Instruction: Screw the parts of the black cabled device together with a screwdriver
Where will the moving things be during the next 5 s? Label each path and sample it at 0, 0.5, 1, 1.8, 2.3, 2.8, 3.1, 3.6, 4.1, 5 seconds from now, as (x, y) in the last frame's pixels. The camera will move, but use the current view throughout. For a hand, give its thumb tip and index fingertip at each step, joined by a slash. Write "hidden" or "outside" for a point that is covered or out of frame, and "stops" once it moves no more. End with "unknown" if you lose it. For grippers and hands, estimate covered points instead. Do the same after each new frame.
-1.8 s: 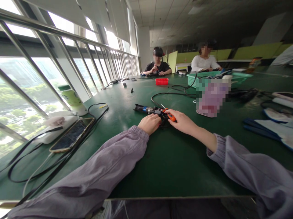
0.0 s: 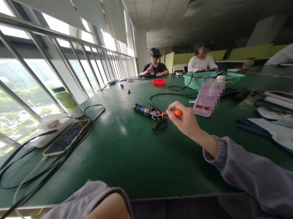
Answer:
right hand: (168, 111)/(170, 113) (167, 113)/(169, 114) (167, 112)/(170, 114) (166, 112)/(169, 114) (171, 108)/(172, 106) (169, 113)/(170, 108) (169, 113)/(170, 107) (169, 111)/(171, 109) (171, 111)/(172, 105) (171, 111)/(172, 105)

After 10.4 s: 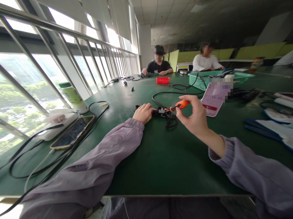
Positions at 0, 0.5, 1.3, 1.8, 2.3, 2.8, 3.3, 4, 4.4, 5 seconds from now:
orange-handled screwdriver: (177, 106) (178, 109) (179, 112) (181, 111) (179, 111) stops
right hand: (178, 109)/(179, 102) (177, 110)/(178, 104) stops

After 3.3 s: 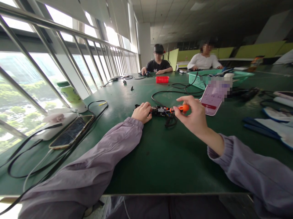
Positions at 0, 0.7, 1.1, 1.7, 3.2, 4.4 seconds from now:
orange-handled screwdriver: (178, 109) (178, 110) (178, 111) (177, 111) (181, 102) (186, 104)
left hand: (150, 114)/(151, 112) (149, 114)/(151, 112) (150, 114)/(150, 115) (150, 113)/(150, 115) (151, 113)/(153, 107) (152, 113)/(151, 104)
right hand: (176, 108)/(177, 104) (175, 109)/(177, 104) (175, 109)/(176, 106) (175, 110)/(175, 105) (181, 105)/(182, 96) (186, 100)/(186, 103)

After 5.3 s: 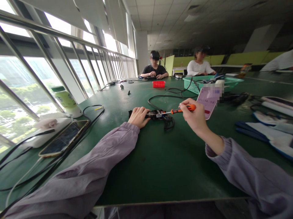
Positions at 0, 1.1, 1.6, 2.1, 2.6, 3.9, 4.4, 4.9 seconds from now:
orange-handled screwdriver: (180, 110) (178, 112) (178, 114) (178, 114) (177, 110) (177, 115) (177, 115) (181, 112)
right hand: (181, 105)/(182, 109) (177, 110)/(178, 106) (175, 112)/(178, 104) (174, 112)/(176, 107) (174, 112)/(178, 102) (172, 113)/(176, 106) (175, 113)/(177, 114) (181, 109)/(182, 112)

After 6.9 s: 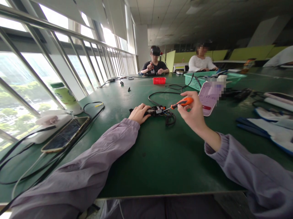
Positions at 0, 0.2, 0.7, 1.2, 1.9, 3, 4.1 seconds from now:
right hand: (178, 105)/(182, 97) (177, 103)/(181, 101) (176, 106)/(179, 103) (176, 107)/(180, 98) (177, 103)/(181, 101) (175, 107)/(180, 95) (177, 104)/(178, 105)

